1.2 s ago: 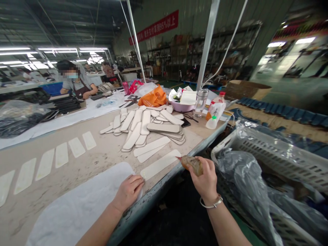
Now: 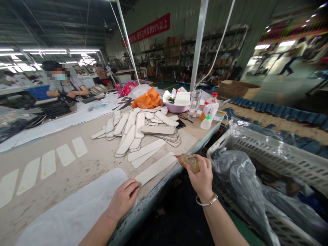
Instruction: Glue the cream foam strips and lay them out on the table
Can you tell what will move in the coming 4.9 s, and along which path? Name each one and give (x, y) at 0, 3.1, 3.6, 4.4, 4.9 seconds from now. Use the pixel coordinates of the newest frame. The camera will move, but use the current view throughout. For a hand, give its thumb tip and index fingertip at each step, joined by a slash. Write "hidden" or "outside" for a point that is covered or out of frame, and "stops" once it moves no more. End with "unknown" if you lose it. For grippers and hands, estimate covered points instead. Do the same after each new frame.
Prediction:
glue bottle with red nozzle: (189, 163) (188, 163) (190, 164) (178, 170) (154, 188)
cream foam strip: (147, 150) (147, 150) (149, 148) (151, 175) (149, 175)
right hand: (188, 163)/(194, 156) (191, 163)/(197, 155) (194, 163)/(199, 155) (181, 170)/(186, 160) (157, 190)/(161, 178)

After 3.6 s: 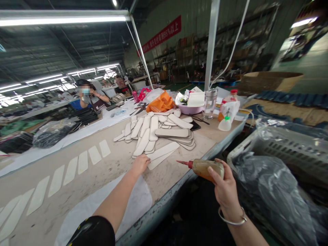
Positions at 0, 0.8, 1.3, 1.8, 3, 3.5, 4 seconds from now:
glue bottle with red nozzle: (206, 169) (192, 175) (168, 191) (180, 181) (168, 196) (196, 176) (182, 183)
cream foam strip: (162, 151) (164, 179) (161, 178) stops
left hand: (150, 161)/(151, 162) (154, 198)/(154, 195) (145, 201)/(150, 199) (145, 201)/(150, 199) (146, 201)/(149, 201) (146, 201)/(149, 200) (147, 199)/(148, 198)
right hand: (210, 169)/(217, 161) (196, 176)/(201, 165) (171, 193)/(174, 182) (182, 182)/(185, 174) (169, 197)/(171, 184) (197, 178)/(201, 170) (184, 185)/(186, 175)

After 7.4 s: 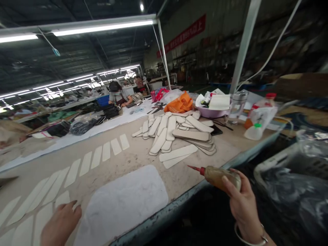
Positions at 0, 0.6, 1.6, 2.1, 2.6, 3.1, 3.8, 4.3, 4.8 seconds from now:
glue bottle with red nozzle: (220, 179) (222, 178) (195, 186) (182, 191) (207, 172) (182, 189) (207, 176) (200, 177) (204, 167)
cream foam strip: (178, 152) (180, 152) (177, 177) stops
right hand: (223, 178)/(231, 170) (227, 176)/(232, 170) (198, 188)/(203, 177) (185, 193)/(187, 183) (207, 173)/(213, 167) (184, 193)/(187, 181) (208, 179)/(212, 171) (200, 180)/(203, 171) (206, 168)/(212, 161)

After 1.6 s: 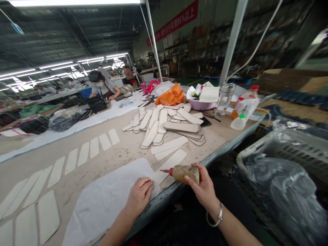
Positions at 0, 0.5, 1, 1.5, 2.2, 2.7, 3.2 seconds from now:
glue bottle with red nozzle: (184, 174) (173, 180) (196, 161) (173, 178) (196, 165) (190, 166) (194, 157)
right hand: (188, 176)/(193, 165) (175, 182)/(178, 172) (196, 162)/(202, 156) (175, 182)/(178, 171) (197, 167)/(201, 160) (190, 169)/(192, 161) (196, 157)/(201, 151)

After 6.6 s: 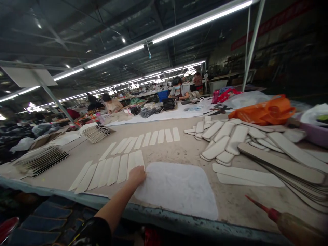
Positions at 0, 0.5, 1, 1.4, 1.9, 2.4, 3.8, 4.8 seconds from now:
cream foam strip: (245, 174) (245, 174) (245, 174) (245, 174) (250, 173) (256, 203) stops
left hand: (143, 172)/(143, 172) (144, 172)/(146, 172) (143, 166)/(144, 165) (201, 168)/(201, 168) (219, 169)/(218, 173) (225, 205)/(221, 206) (217, 204)/(221, 205) (219, 205)/(222, 205)

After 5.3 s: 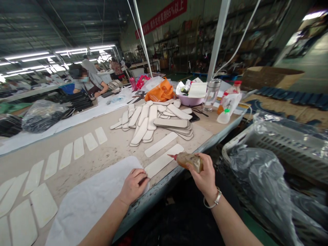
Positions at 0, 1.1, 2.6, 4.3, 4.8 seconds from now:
glue bottle with red nozzle: (189, 161) (198, 154) (198, 157) hidden hidden
cream foam strip: (163, 161) (163, 160) (163, 160) (55, 192) (53, 191)
left hand: (147, 178)/(148, 177) (147, 179)/(149, 177) (149, 177)/(150, 176) (75, 199)/(72, 201) (73, 197)/(72, 197)
right hand: (190, 163)/(195, 156) (197, 155)/(204, 148) (202, 156)/(208, 151) unknown

